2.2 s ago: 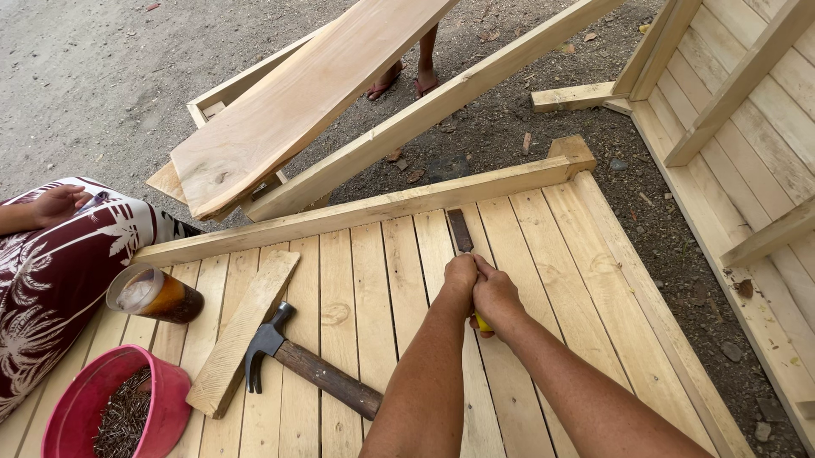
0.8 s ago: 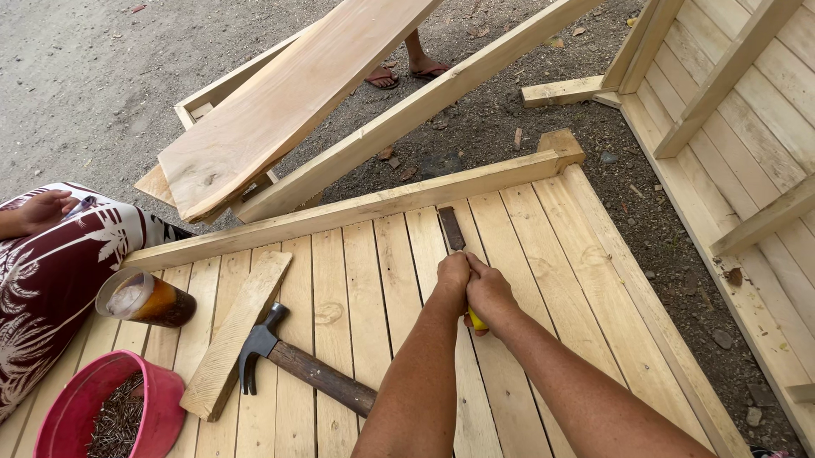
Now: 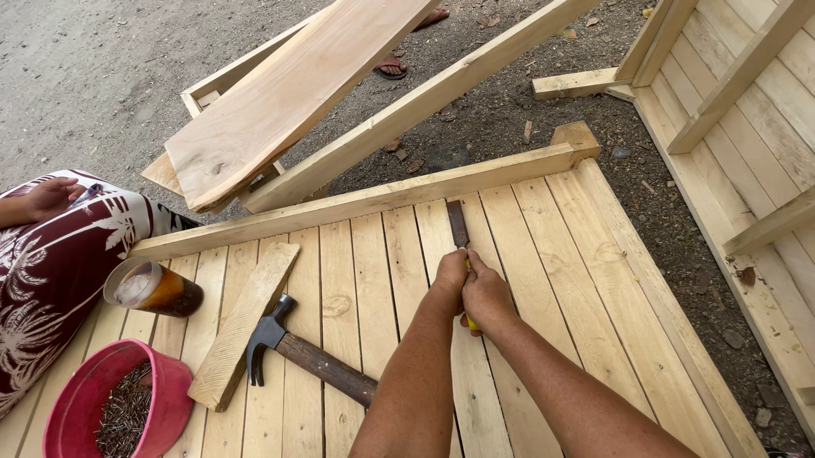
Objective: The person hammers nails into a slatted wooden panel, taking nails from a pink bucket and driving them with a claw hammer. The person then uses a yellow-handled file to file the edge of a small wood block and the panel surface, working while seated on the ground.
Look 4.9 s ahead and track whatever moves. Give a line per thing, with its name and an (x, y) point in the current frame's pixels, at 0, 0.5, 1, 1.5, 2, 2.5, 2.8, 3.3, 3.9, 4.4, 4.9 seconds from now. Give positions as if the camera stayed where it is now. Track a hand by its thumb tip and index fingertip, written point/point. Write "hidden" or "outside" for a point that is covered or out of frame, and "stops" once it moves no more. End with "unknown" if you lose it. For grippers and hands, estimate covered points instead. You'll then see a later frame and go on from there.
yellow-handled chisel-like file: (465, 261) (464, 259) (467, 255) (468, 256) (492, 249) (472, 242) (451, 247) (448, 258) (452, 258) (453, 254) (453, 250)
left hand: (462, 249)/(476, 269) (463, 248)/(475, 264) (468, 245)/(476, 259) (468, 246)/(478, 260) (491, 238)/(501, 254) (473, 232)/(483, 250) (450, 238)/(462, 257) (448, 249)/(456, 265) (451, 251)/(461, 265) (454, 247)/(465, 259) (455, 243)/(466, 255)
right hand: (474, 272)/(475, 250) (471, 267)/(472, 248) (482, 269)/(476, 248) (483, 272)/(477, 248) (504, 262)/(503, 243) (471, 250)/(479, 230) (450, 257)/(460, 239) (455, 273)/(456, 251) (464, 271)/(462, 251) (465, 261)/(463, 245) (465, 260)/(463, 243)

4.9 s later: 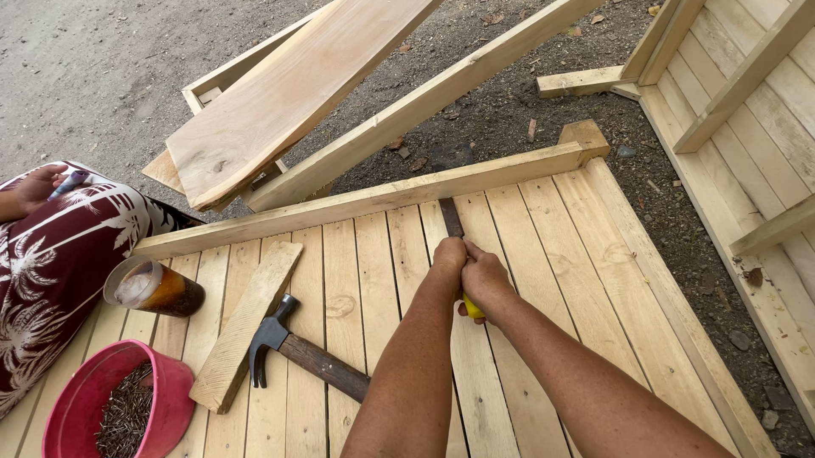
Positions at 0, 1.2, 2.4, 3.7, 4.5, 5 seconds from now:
left hand: (460, 242)/(471, 255) (455, 252)/(467, 263) (462, 246)/(473, 259) (458, 245)/(466, 260) (459, 248)/(466, 263) (448, 246)/(455, 260)
right hand: (472, 260)/(469, 242) (467, 268)/(468, 248) (476, 266)/(468, 247) (463, 260)/(461, 242) (460, 264)/(461, 246) (451, 267)/(452, 246)

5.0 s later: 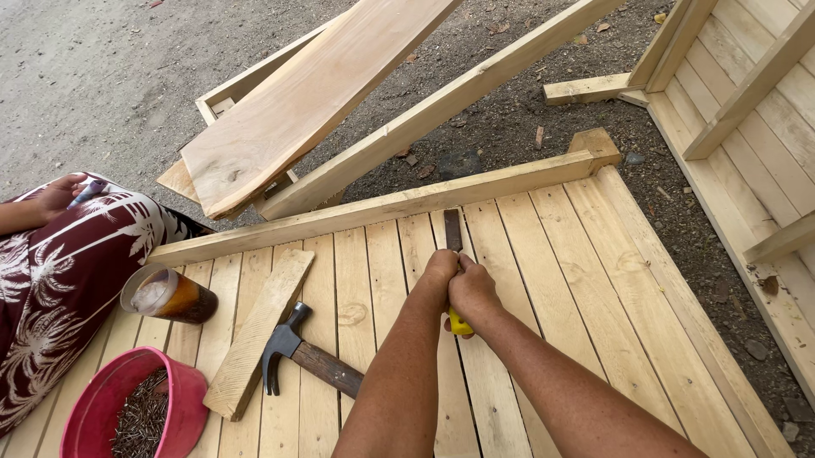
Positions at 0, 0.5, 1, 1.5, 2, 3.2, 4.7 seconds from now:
left hand: (459, 254)/(466, 268) (462, 253)/(470, 265) (457, 255)/(471, 270) (449, 251)/(469, 259) (451, 255)/(473, 269) (453, 251)/(477, 268) (443, 258)/(462, 276)

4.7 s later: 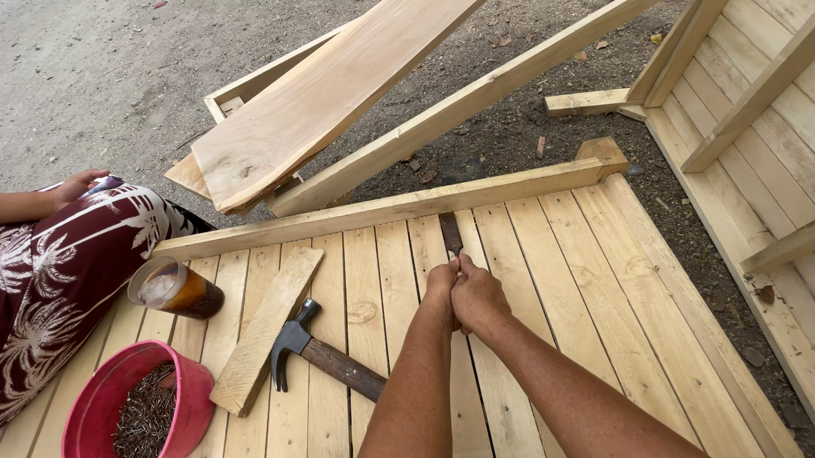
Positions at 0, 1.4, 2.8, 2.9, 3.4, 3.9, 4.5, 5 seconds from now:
yellow-handled chisel-like file: (457, 261) (455, 268) (452, 261) (451, 263) (481, 262) (446, 263) (455, 263) (464, 263)
left hand: (454, 259)/(473, 278) (465, 282)/(449, 262) (449, 256)/(456, 269) (454, 265)/(457, 269) (486, 272)/(475, 256) (435, 264)/(451, 273) (459, 271)/(452, 263) (470, 269)/(457, 263)
right hand: (462, 275)/(464, 260) (457, 285)/(462, 257) (457, 261)/(454, 264) (458, 261)/(456, 259) (487, 272)/(491, 249) (443, 268)/(453, 250) (464, 273)/(465, 255) (474, 270)/(474, 254)

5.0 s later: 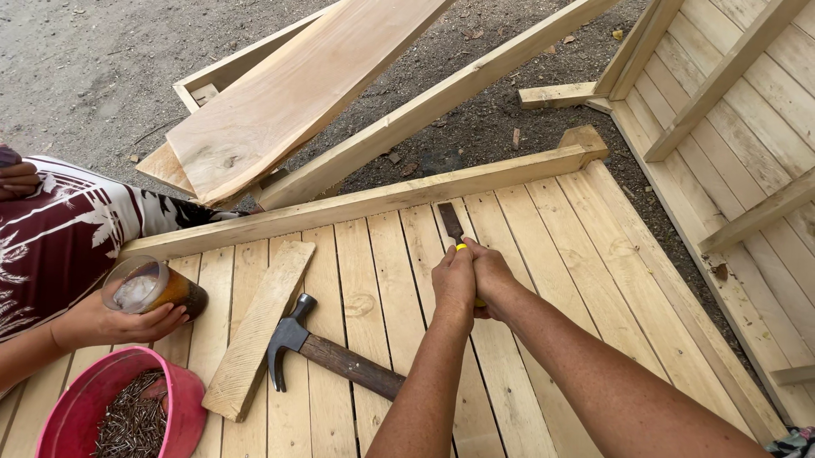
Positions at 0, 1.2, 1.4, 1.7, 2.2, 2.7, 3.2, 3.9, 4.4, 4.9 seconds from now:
yellow-handled chisel-like file: (460, 247) (463, 243) (469, 244) stops
left hand: (467, 253)/(452, 249) (463, 247)/(473, 255) (474, 249)/(470, 254) (469, 246)/(481, 256) (472, 249)/(476, 259) (474, 251)/(466, 251) (472, 245)/(480, 256) stops

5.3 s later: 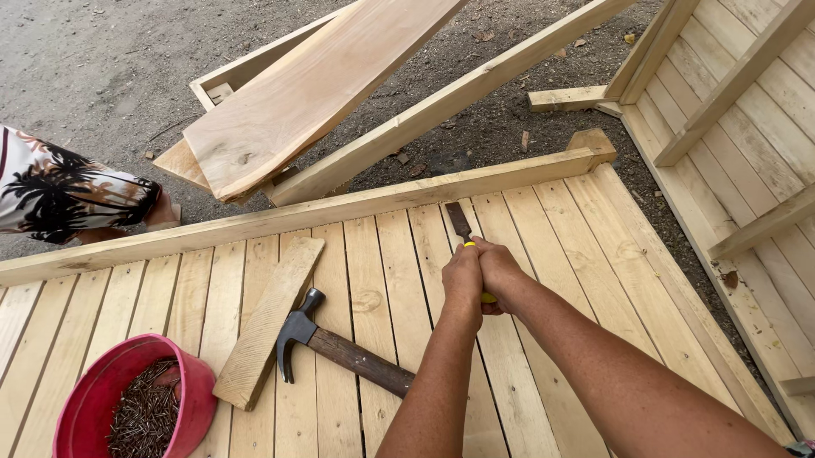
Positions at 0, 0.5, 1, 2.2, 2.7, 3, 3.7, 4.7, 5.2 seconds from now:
yellow-handled chisel-like file: (469, 244) (468, 245) (467, 246) (447, 248) (470, 252) (472, 247) (478, 238) (487, 242) (462, 245)
left hand: (472, 251)/(463, 249) (471, 248)/(468, 248) (475, 250)/(459, 246) (442, 254)/(451, 263) (475, 257)/(466, 256) (478, 249)/(466, 244) (480, 236)/(482, 232) (489, 245)/(477, 237) (455, 241)/(470, 251)
right hand: (476, 246)/(470, 251) (478, 247)/(469, 248) (478, 249)/(473, 241) (447, 262)/(455, 239) (475, 265)/(473, 239) (478, 259)/(476, 235) (479, 244)/(480, 230) (494, 247)/(491, 232) (468, 251)/(468, 235)

